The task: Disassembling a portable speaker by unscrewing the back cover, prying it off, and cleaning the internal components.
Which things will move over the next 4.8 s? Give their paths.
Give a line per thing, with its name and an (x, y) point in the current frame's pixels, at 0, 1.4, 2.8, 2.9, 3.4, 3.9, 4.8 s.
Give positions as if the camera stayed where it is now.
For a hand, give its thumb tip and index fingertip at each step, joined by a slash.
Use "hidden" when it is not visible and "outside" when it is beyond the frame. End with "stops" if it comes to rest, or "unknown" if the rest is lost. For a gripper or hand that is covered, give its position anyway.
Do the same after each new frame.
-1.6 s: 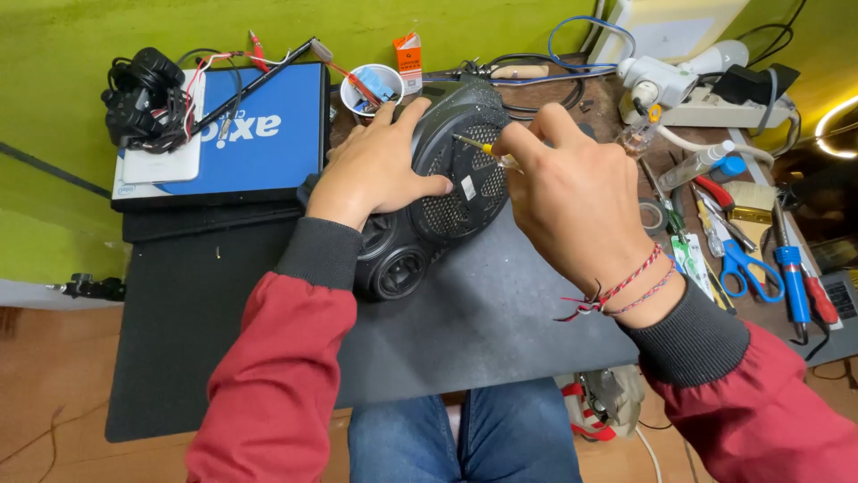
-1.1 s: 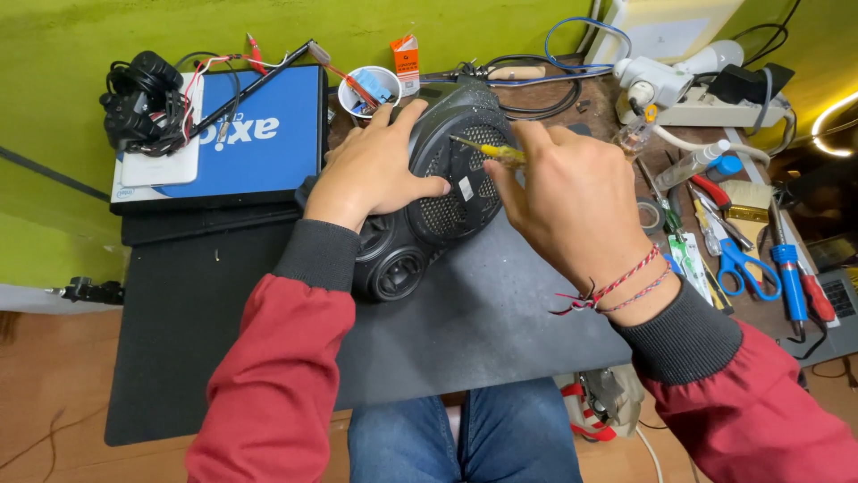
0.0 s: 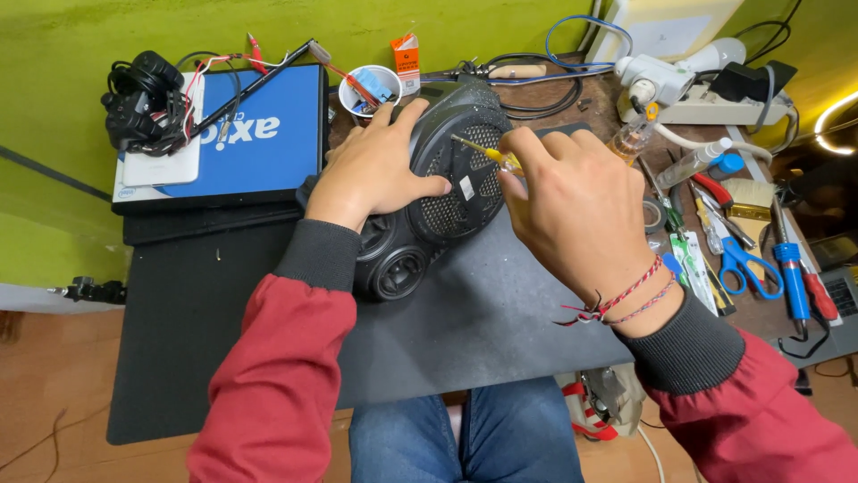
yellow tester screwdriver: (495, 156) (500, 163) (475, 200) (460, 211) (439, 231) (383, 260) (303, 318)
left hand: (449, 188)/(424, 98) (413, 176)/(401, 115) (359, 169)/(362, 177) (392, 177)/(397, 163) (363, 171)/(382, 169) (242, 277)/(244, 275) (234, 305)/(233, 294)
right hand: (505, 173)/(516, 159) (503, 167)/(495, 173) (478, 206)/(475, 213) (463, 219)/(459, 223) (442, 234)/(437, 244) (384, 266)/(385, 271) (304, 328)/(318, 322)

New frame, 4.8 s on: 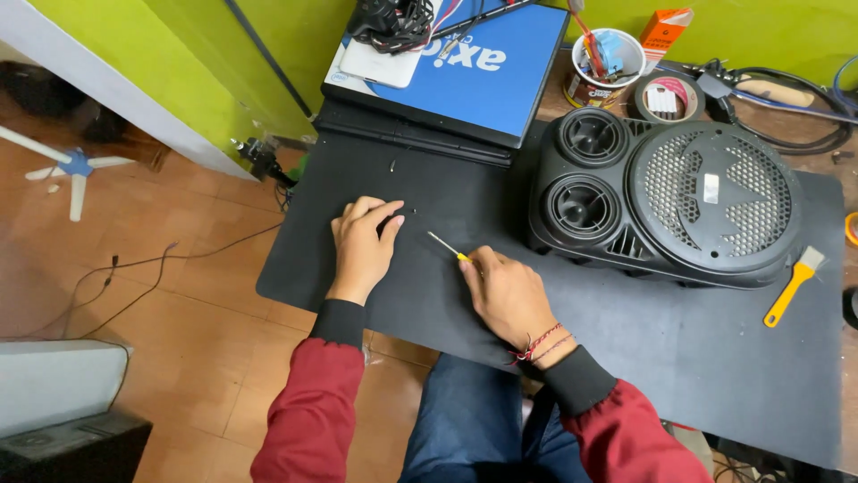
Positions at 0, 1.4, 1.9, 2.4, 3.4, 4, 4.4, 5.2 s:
black portable speaker body: (657, 201) (679, 197) (707, 170) (713, 168) (700, 154) (706, 161) (703, 162) (706, 177)
round black speaker grille: (713, 195) (721, 198) (743, 191) (753, 177) (745, 152) (750, 163) (750, 156) (755, 184)
yellow tester screwdriver: (463, 258) outside outside outside (793, 279) (762, 258) (773, 257) (744, 264)
left hand: (400, 218)/(400, 208) (635, 176)/(564, 134) (643, 171)/(577, 102) (646, 134)/(606, 82) (727, 198)/(728, 77) (728, 209)/(738, 88) (745, 177)/(708, 84) (744, 193)/(741, 82)
right hand: (464, 268)/(472, 268) (775, 237)/(825, 257) (796, 220)/(851, 244) (811, 209)/(842, 240) (808, 297)/(787, 288) (775, 266)/(772, 297) (799, 256)/(760, 279) (757, 266)/(733, 298)

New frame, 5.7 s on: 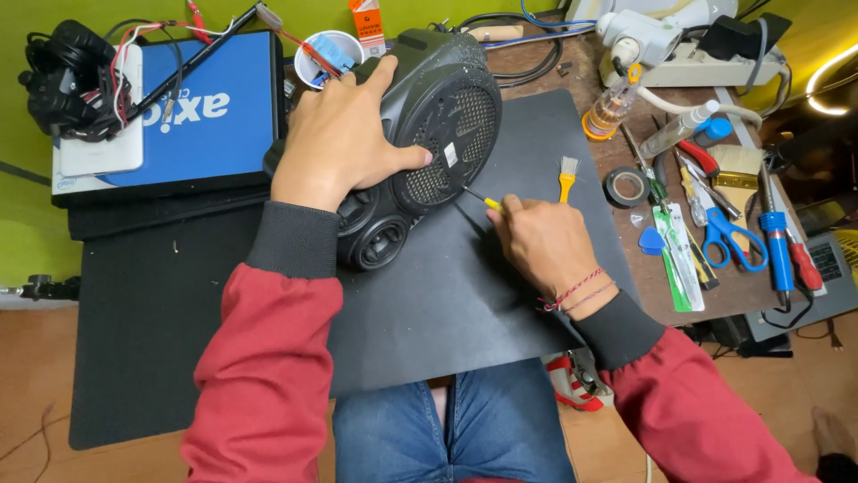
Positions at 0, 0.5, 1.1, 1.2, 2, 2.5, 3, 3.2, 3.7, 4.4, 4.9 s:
right hand: (490, 214)/(519, 226) (497, 199)/(507, 238) (499, 198)/(489, 234) (491, 203)/(486, 229) (496, 214)/(515, 226) (492, 214)/(513, 225) (496, 203)/(525, 242) (493, 214)/(516, 218) (491, 218)/(513, 217) (492, 214)/(507, 210) (484, 215)/(498, 208)

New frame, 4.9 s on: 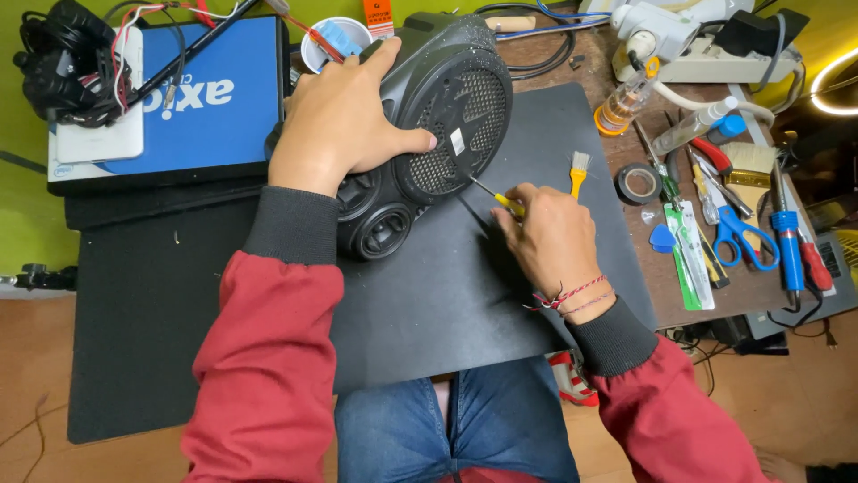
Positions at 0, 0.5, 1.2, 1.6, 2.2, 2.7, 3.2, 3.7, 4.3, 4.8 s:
black portable speaker body: (402, 138) (403, 138) (401, 137) (400, 138) (401, 137) (408, 158) (401, 158) (418, 173) (419, 167) (423, 166)
round black speaker grille: (454, 127) (455, 129) (453, 126) (453, 127) (453, 126) (443, 181) (445, 186) (465, 165) (464, 147) (463, 147)
yellow tester screwdriver: (504, 201) (506, 199) (506, 202) (504, 203) (520, 213) (572, 143) (536, 116) (555, 119) (571, 113) (522, 159)
left hand: (434, 143)/(397, 34) (435, 141)/(398, 32) (432, 139)/(395, 30) (434, 140)/(396, 31) (431, 138)/(396, 29) (399, 185)/(413, 62) (342, 142)/(252, 31) (341, 183)/(289, 147) (340, 152)/(305, 156) (329, 170)/(329, 141)
right hand: (497, 210)/(510, 203) (500, 205)/(533, 195) (505, 215)/(531, 211) (501, 212)/(522, 212) (520, 228)/(534, 216) (510, 187)/(537, 144) (495, 174)/(496, 124) (514, 113)/(524, 140) (531, 118)/(554, 146) (491, 167)/(507, 181)

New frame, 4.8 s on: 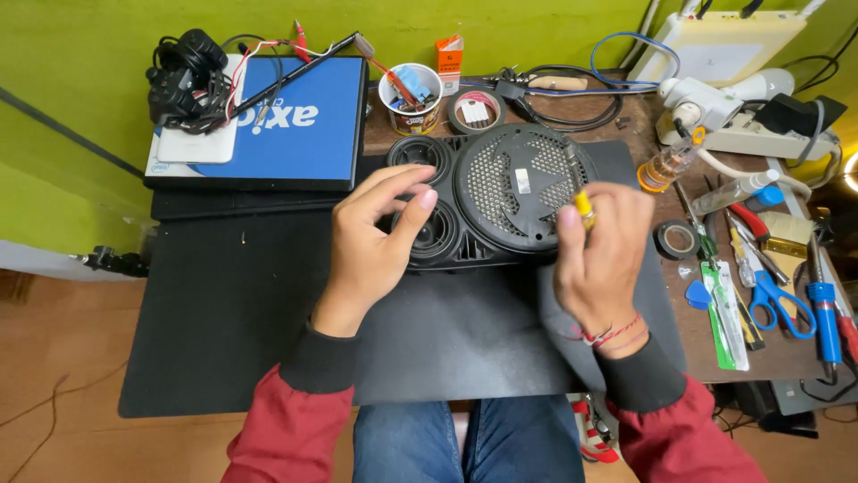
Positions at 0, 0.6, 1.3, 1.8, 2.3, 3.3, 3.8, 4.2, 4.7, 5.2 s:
yellow tester screwdriver: (583, 204) (399, 299) (362, 297) (424, 319) (480, 294) stops
left hand: (432, 194)/(432, 170) (290, 241)/(298, 237) (259, 284)/(255, 275) (232, 286)/(213, 274) (429, 248)/(416, 250) (510, 252)/(472, 132) (508, 245)/(472, 127) (505, 248)/(483, 124) (505, 254)/(480, 128) (504, 252)/(478, 129)
right hand: (567, 208)/(575, 221) (379, 310)/(402, 328) (342, 314)/(349, 300) (407, 330)/(403, 313) (506, 284)/(508, 275) (538, 257)/(573, 144) (535, 259)/(578, 143) (532, 260)/(558, 145) (528, 133)/(554, 130) (518, 117)/(537, 127)

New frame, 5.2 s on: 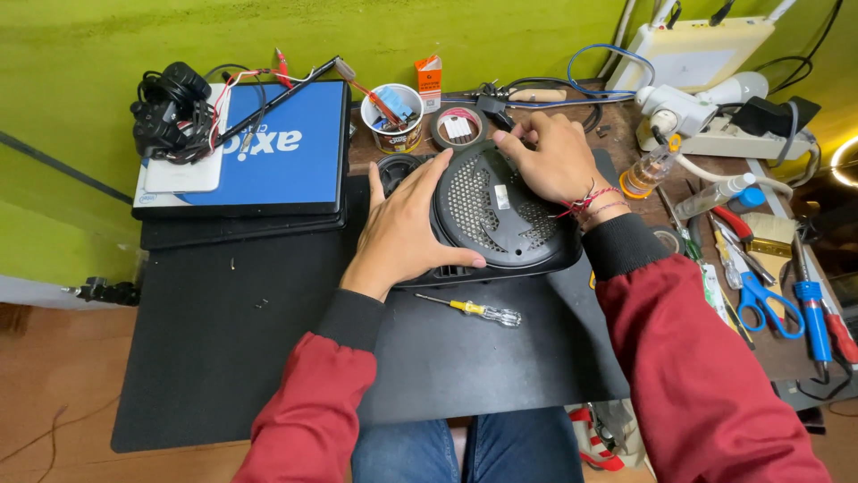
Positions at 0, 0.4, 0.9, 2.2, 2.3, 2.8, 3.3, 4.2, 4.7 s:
round black speaker grille: (503, 203) (502, 203) (510, 193) (516, 159) (517, 152) (420, 177) (364, 239) (362, 235) (370, 241)
left hand: (483, 267)/(451, 149) (483, 267)/(446, 150) (486, 264)/(444, 155) (435, 178)/(429, 139) (434, 172)/(428, 136) (342, 163)/(396, 142) (295, 188)/(334, 179) (292, 180)/(328, 173) (303, 187)/(347, 152)
right hand: (492, 134)/(513, 142) (485, 132)/(511, 140) (515, 131)/(529, 107) (593, 146)/(585, 131) (594, 136)/(590, 122) (442, 195)/(451, 175) (359, 317)/(365, 287) (443, 207)/(443, 204) (443, 206)/(449, 205)

